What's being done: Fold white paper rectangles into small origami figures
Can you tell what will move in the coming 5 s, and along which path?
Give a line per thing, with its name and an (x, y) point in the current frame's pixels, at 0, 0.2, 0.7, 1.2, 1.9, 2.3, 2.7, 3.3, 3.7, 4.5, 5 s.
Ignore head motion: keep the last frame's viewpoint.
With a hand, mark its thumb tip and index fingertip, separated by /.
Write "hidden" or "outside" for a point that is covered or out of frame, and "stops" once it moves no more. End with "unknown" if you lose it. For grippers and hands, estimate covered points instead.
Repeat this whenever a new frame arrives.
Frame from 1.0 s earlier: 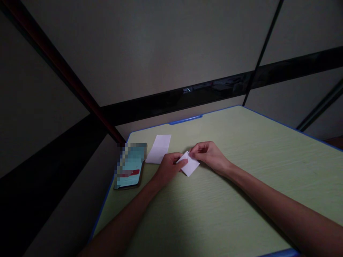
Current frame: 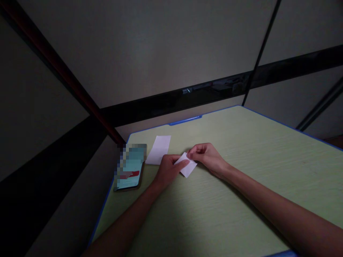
small folded white origami paper: (186, 165) (185, 165) (185, 165) (181, 158) (181, 155) (182, 155) (182, 154) (183, 155) (182, 155) (179, 153) (179, 153)
left hand: (189, 161)/(187, 168) (188, 160)/(186, 168) (188, 160)/(184, 168) (183, 153)/(181, 160) (184, 155)/(186, 158) (184, 155)/(186, 157) (184, 155)/(187, 155) (184, 153)/(188, 154) (186, 156)/(187, 157) (184, 152)/(183, 155) (185, 154)/(185, 155)
right hand: (186, 156)/(189, 158) (184, 156)/(189, 156) (185, 157)/(190, 161) (183, 164)/(187, 156) (187, 157)/(192, 149) (185, 159)/(189, 153) (187, 157)/(186, 157) (187, 162)/(187, 163) (187, 162)/(186, 163) (186, 160)/(188, 162) (187, 160)/(189, 162)

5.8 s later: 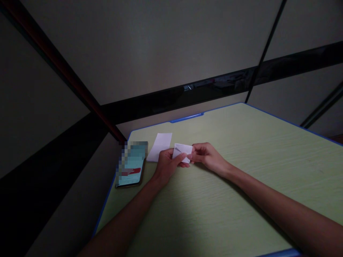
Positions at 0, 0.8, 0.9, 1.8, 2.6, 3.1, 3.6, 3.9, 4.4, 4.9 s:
small folded white origami paper: (183, 153) (183, 150) (184, 150) (190, 159) (181, 150) (184, 154) (187, 156) (185, 158) stops
left hand: (188, 154)/(188, 157) (183, 149)/(184, 154) (185, 151)/(185, 155) (190, 156)/(188, 160) (181, 148)/(183, 152) (185, 152)/(184, 158) (187, 153)/(184, 160) stops
right hand: (186, 158)/(193, 159) (187, 153)/(193, 155) (189, 150)/(193, 152) (188, 151)/(189, 152) (188, 155)/(190, 144) (189, 154)/(187, 156) (190, 149)/(191, 152) (188, 151)/(189, 154) stops

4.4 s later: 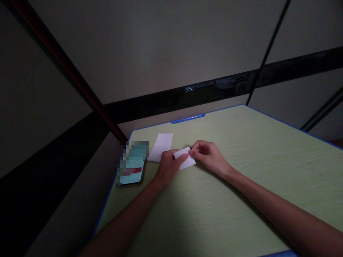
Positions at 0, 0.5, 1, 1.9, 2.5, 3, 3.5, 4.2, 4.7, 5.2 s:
small folded white origami paper: (185, 158) (184, 158) (186, 159) (192, 158) (190, 154) (193, 159) (194, 163) (192, 163) stops
left hand: (189, 155)/(185, 162) (189, 154)/(184, 161) (190, 154)/(186, 161) (190, 158)/(186, 162) (188, 153)/(187, 148) (190, 158)/(193, 150) (192, 158)/(192, 161) (189, 156)/(187, 158) stops
right hand: (189, 153)/(193, 154) (189, 152)/(192, 155) (189, 151)/(194, 160) (187, 154)/(191, 156) (193, 145)/(195, 153) (191, 149)/(195, 157) (189, 152)/(192, 158) (189, 155)/(192, 162) (187, 161)/(193, 166) (189, 162)/(192, 165)

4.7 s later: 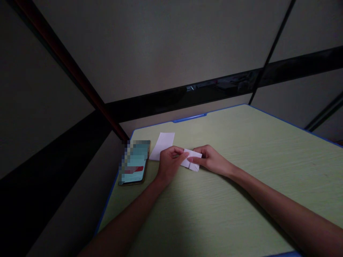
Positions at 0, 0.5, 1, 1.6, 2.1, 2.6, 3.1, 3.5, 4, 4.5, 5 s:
left hand: (189, 154)/(186, 155) (190, 154)/(187, 156) (189, 155)/(185, 148) (191, 154)/(186, 165) (193, 156)/(190, 164) (188, 151)/(188, 163) (195, 159)/(191, 164) (189, 151)/(189, 156) (192, 153)/(192, 158) (190, 152)/(193, 158) (190, 155)/(194, 154)
right hand: (189, 161)/(195, 165) (191, 162)/(194, 165) (189, 162)/(193, 166) (189, 164)/(193, 168) (190, 157)/(193, 161) (190, 162)/(190, 163) (193, 153)/(195, 157) (190, 156)/(196, 157) (192, 155)/(195, 148) (191, 155)/(195, 153) (192, 153)/(195, 154)

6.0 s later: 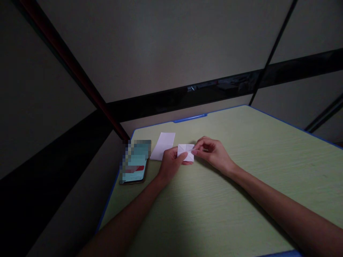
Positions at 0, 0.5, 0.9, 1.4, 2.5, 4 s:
left hand: (190, 152)/(191, 152) (188, 153)/(190, 154) (190, 154)/(192, 154) (190, 155)/(191, 158) stops
right hand: (192, 152)/(195, 152) (193, 150)/(192, 153) (190, 154)/(194, 152) (193, 153)/(199, 149) (195, 151)/(204, 149) (195, 153)/(207, 153)

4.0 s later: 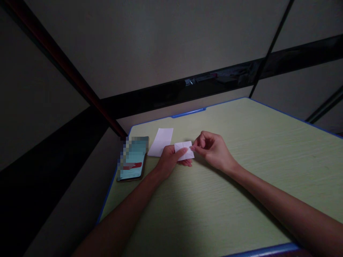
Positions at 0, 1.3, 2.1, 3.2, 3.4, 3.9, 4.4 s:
right hand: (193, 148)/(205, 147) (191, 148)/(194, 154) (192, 145)/(195, 150) (191, 149)/(187, 150) (191, 150)/(187, 151) (190, 151)/(187, 155) (191, 152)/(190, 156)

